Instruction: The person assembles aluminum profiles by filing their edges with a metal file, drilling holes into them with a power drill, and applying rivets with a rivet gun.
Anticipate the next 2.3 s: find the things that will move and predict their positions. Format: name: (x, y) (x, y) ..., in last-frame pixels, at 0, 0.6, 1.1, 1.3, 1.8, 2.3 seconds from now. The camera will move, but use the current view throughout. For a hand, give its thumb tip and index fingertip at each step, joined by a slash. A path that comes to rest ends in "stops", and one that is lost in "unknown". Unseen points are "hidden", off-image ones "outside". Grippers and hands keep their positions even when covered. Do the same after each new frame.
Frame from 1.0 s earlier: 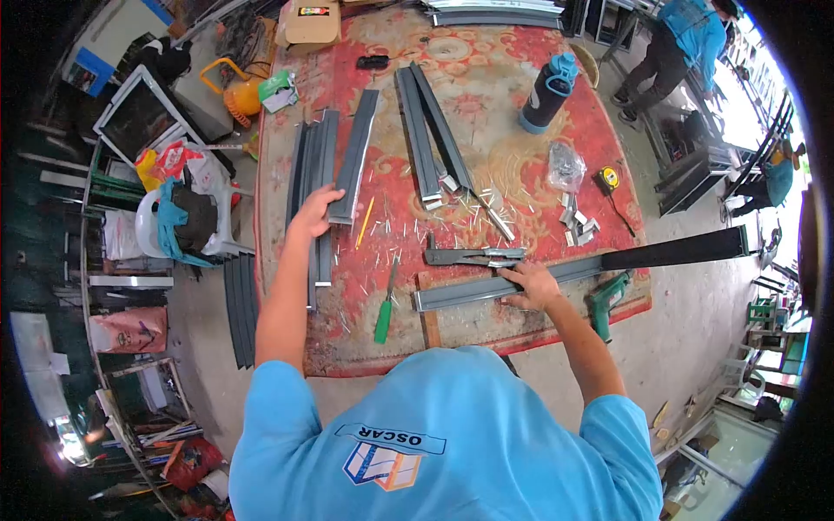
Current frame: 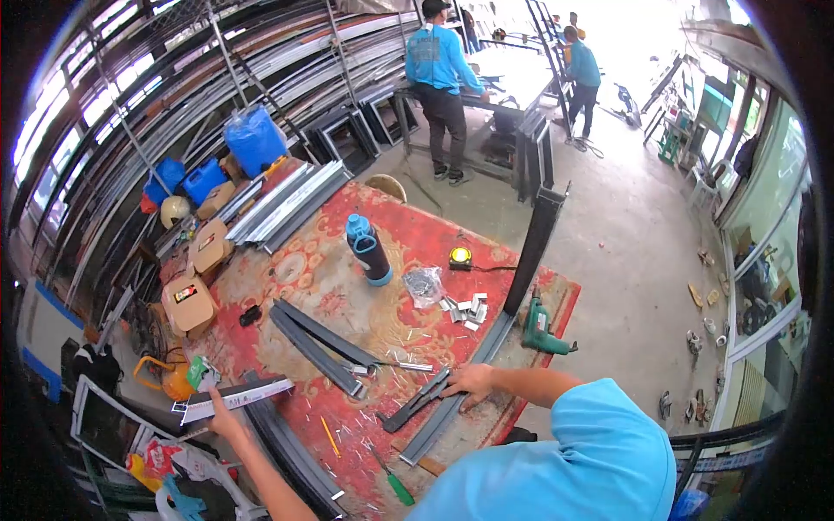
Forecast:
short gray aluminum profile with white film: (235, 399) (262, 386) (249, 401) (242, 415) stops
left hand: (212, 388)/(208, 399) (264, 374)/(250, 375) (246, 387)/(240, 384) (234, 403)/(227, 402) stops

